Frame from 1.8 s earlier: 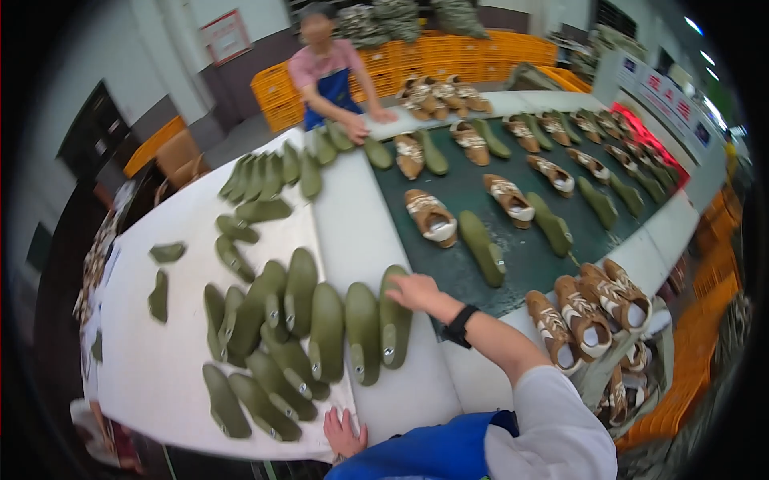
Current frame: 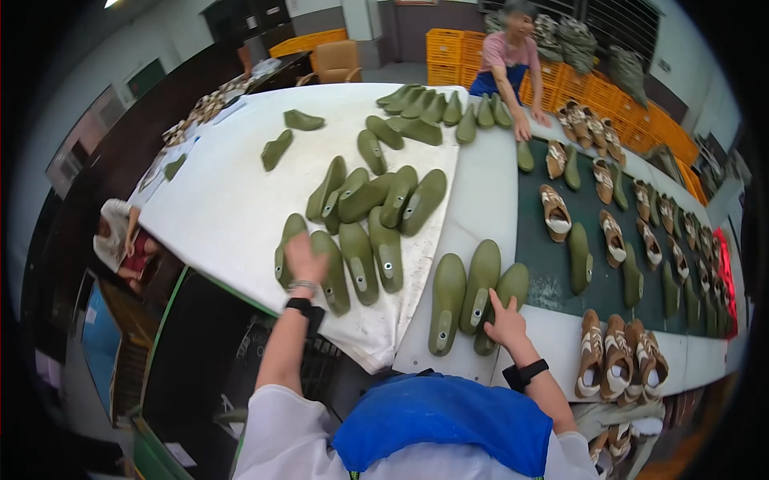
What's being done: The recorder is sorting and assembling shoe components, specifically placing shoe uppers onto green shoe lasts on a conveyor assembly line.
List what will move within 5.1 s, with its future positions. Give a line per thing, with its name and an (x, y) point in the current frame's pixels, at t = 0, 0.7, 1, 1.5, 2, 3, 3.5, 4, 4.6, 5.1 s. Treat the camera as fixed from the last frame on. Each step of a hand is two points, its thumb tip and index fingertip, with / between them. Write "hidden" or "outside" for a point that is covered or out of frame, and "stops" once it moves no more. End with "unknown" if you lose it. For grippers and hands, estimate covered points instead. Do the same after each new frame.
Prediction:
green shoe last: (386, 250) (384, 234) (402, 245) (437, 272) (476, 299) stops
green shoe last: (358, 262) (358, 257) (375, 250) (411, 282) (440, 307) (440, 307) (440, 307) (440, 307) hidden hidden
green shoe last: (329, 272) (339, 273) (360, 275) (370, 286) hidden hidden (601, 406) hidden hidden hidden
green shoe last: (290, 250) (312, 265) (344, 295) (348, 292) hidden hidden hidden hidden hidden hidden
brown and white shoe upper: hidden hidden hidden (590, 462) (590, 462) (617, 435) (640, 383) (543, 337) (570, 352) (570, 352)
brown and white shoe upper: hidden hidden hidden hidden hidden hidden hidden (573, 457) (626, 458) (630, 446)
left hand: (348, 258)/(333, 235) (321, 288)/(302, 270) (346, 295)/(329, 271) (349, 297)/(344, 267) (442, 300)/(442, 270) (656, 428)/(651, 422) (624, 428)/(631, 413) (539, 332)/(523, 341) (602, 423)/(627, 396) (599, 459)/(620, 445)
right hand: (490, 329)/(499, 291) (362, 271)/(377, 255) (383, 279)/(398, 278) (426, 322)/(431, 307) (581, 447)/(582, 446) (621, 469)/(622, 454) (618, 443)/(637, 422) (566, 458)/(575, 449) (639, 469)/(637, 458) (586, 465)/(588, 458)

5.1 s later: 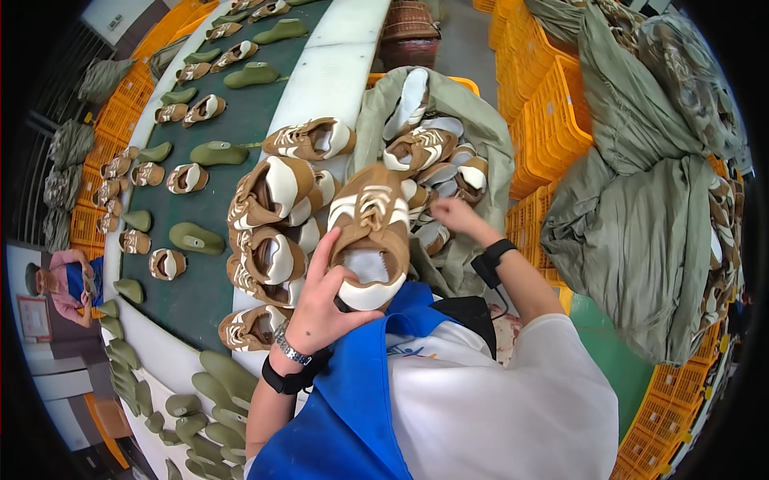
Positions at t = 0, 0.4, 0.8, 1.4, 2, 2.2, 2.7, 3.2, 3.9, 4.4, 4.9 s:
brown and white shoe upper: (368, 238) (364, 260) (368, 252) (385, 273) (369, 291) (370, 289) (372, 288) (369, 290) (371, 292) (341, 317) (158, 396)
brown and white shoe upper: hidden (418, 225) (456, 187) (410, 196) (359, 240) (361, 238) (365, 238) (364, 240) (364, 238) (341, 222) (127, 354)
brown and white shoe upper: hidden hidden hidden hidden (403, 215) (403, 212) (427, 220) (413, 223) (413, 223) hidden hidden
brown and white shoe upper: (470, 178) (470, 178) (470, 178) (470, 178) (470, 178) (470, 178) (470, 178) (470, 178) (469, 193) (438, 178) (167, 294)
left hand: (374, 312)/(352, 282) (374, 319)/(356, 289) (375, 318)/(365, 283) (409, 303)/(380, 228) (364, 315)/(352, 276) (367, 312)/(354, 272) (369, 305)/(359, 266) (368, 307)/(356, 272) (371, 303)/(360, 266) (356, 328)/(344, 284) (184, 408)/(164, 387)
right hand: (432, 218)/(424, 211) (436, 225)/(434, 224) (502, 157)/(493, 155) (424, 144)/(410, 144) (414, 204)/(407, 190) (407, 208)/(395, 194) (447, 265)/(451, 251) (443, 211)/(443, 193) (454, 219)/(451, 208) (491, 168)/(475, 166) (243, 290)/(221, 260)

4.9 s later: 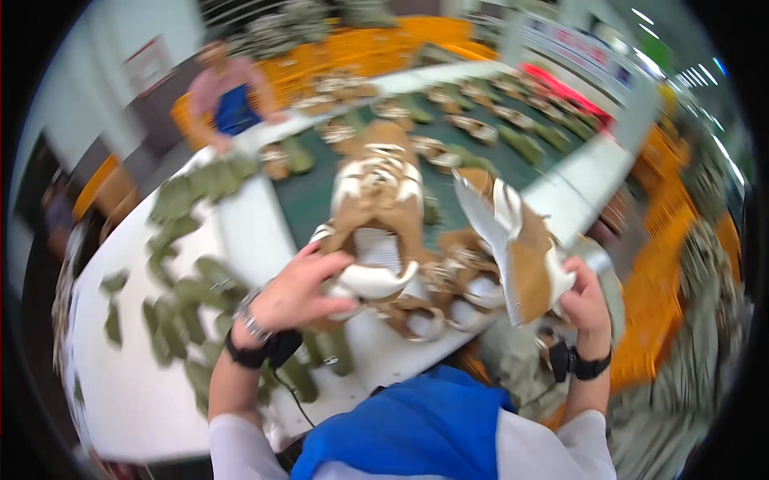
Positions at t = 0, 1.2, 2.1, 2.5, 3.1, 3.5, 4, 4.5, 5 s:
green shoe last: (334, 346) (334, 346) (334, 346) (334, 346) (334, 346) (334, 346) (319, 321) (322, 326) (328, 277)
brown and white shoe upper: (342, 270) (216, 235) stops
brown and white shoe upper: (377, 214) (242, 223) stops
brown and white shoe upper: (514, 244) (470, 252) hidden hidden (217, 196) (196, 233) stops
left hand: (353, 306)/(354, 271) (361, 324)/(384, 304) (491, 378)/(519, 365) (328, 383)/(328, 359) (242, 400)/(234, 390) (258, 376)/(242, 369) (257, 370)/(246, 369) (268, 366)/(247, 354) (318, 354)/(300, 333)
right hand: (559, 295)/(555, 268) (521, 327)/(517, 318) unknown

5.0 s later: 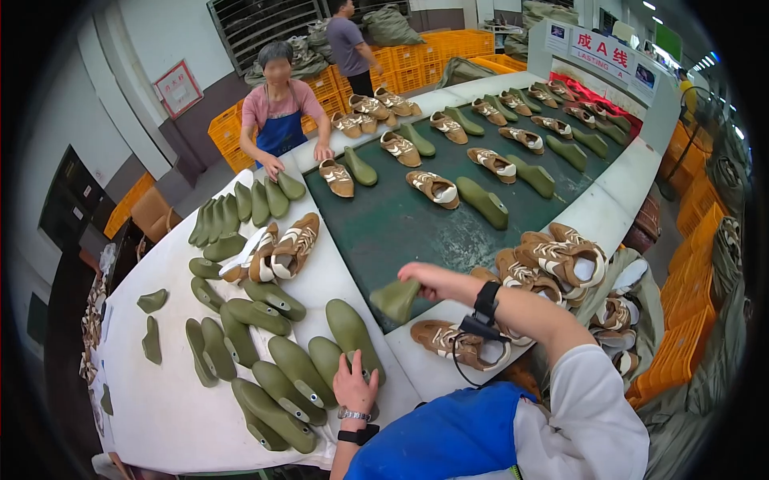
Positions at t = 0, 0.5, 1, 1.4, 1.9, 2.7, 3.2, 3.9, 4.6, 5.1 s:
green shoe last: (396, 299) (407, 235) (431, 242) stops
brown and white shoe upper: (459, 343) (459, 343) (459, 343) (459, 343) (459, 343) (459, 343) (475, 355) (442, 349) (428, 377) (440, 375)
left hand: (375, 372)/(359, 352) (373, 376)/(358, 355) (372, 374)/(357, 354) (370, 374)/(356, 354) (394, 368)/(383, 344) (513, 327)/(506, 299) (464, 364)/(462, 325) (407, 330)/(401, 327) (384, 331)/(383, 334) (392, 392)/(393, 374)
right hand: (401, 279)/(403, 281) (428, 263)/(414, 254) (440, 301)/(437, 290) (460, 358)/(438, 339) (454, 77)/(447, 83) (591, 137)/(557, 146) (457, 311)/(441, 297) (484, 331)/(457, 311) (460, 320)/(444, 331) (463, 343)/(450, 355)

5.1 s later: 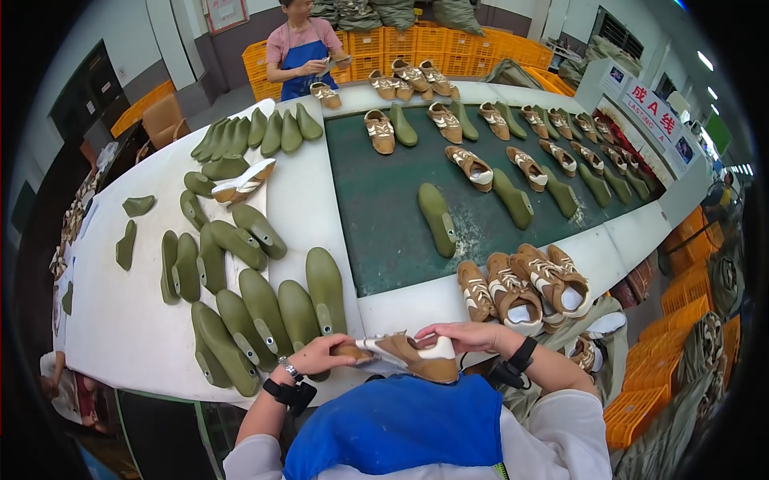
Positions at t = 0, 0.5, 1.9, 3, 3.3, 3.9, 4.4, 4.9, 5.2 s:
green shoe last: (326, 292) (326, 292) (326, 292) (326, 292) (323, 291) (383, 231) (399, 237) stops
brown and white shoe upper: (402, 355) (391, 262) (428, 184) stops
brown and white shoe upper: (552, 280) (552, 280) (552, 280) (432, 299) (428, 304) (422, 310) (420, 273) (393, 237) (391, 245)
left hand: (349, 357)/(355, 339) (316, 257)/(322, 266) (326, 320)/(321, 295) (364, 270)/(360, 263) (344, 327)/(330, 297) (385, 263)/(381, 240) (385, 287)/(393, 282) (378, 287)/(394, 285) (387, 290)/(398, 285)
right hand: (435, 330)/(418, 338) (442, 207)/(430, 223) (576, 235)/(568, 212) (479, 326)/(469, 318) (442, 342)/(443, 324) (430, 364)/(428, 351) (410, 341)/(413, 329) (387, 356)/(397, 328) (389, 360)/(398, 342)

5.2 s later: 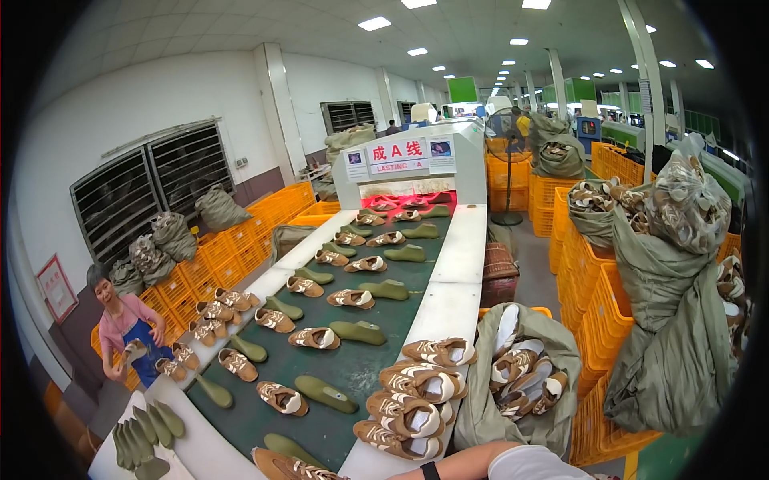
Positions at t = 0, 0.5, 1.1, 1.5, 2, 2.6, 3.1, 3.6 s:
brown and white shoe upper: (288, 467) (297, 463) (286, 473) (237, 441) (244, 428) stops
left hand: outside outside outside (264, 460)/(261, 467) outside outside outside outside
right hand: outside outside outside outside outside outside (376, 334)/(369, 330) (290, 271)/(297, 263)

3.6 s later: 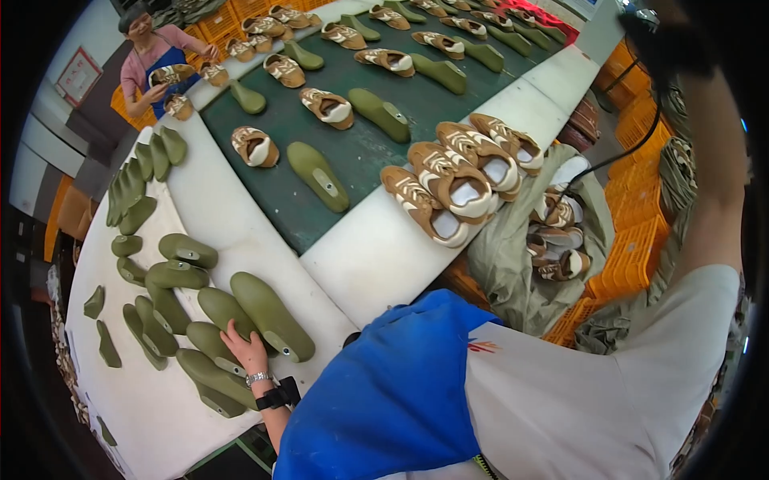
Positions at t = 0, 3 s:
green shoe last: (272, 316) (282, 272)
left hand: (251, 334)/(234, 321) (313, 299)/(280, 284)
right hand: outside (285, 304)/(279, 287)

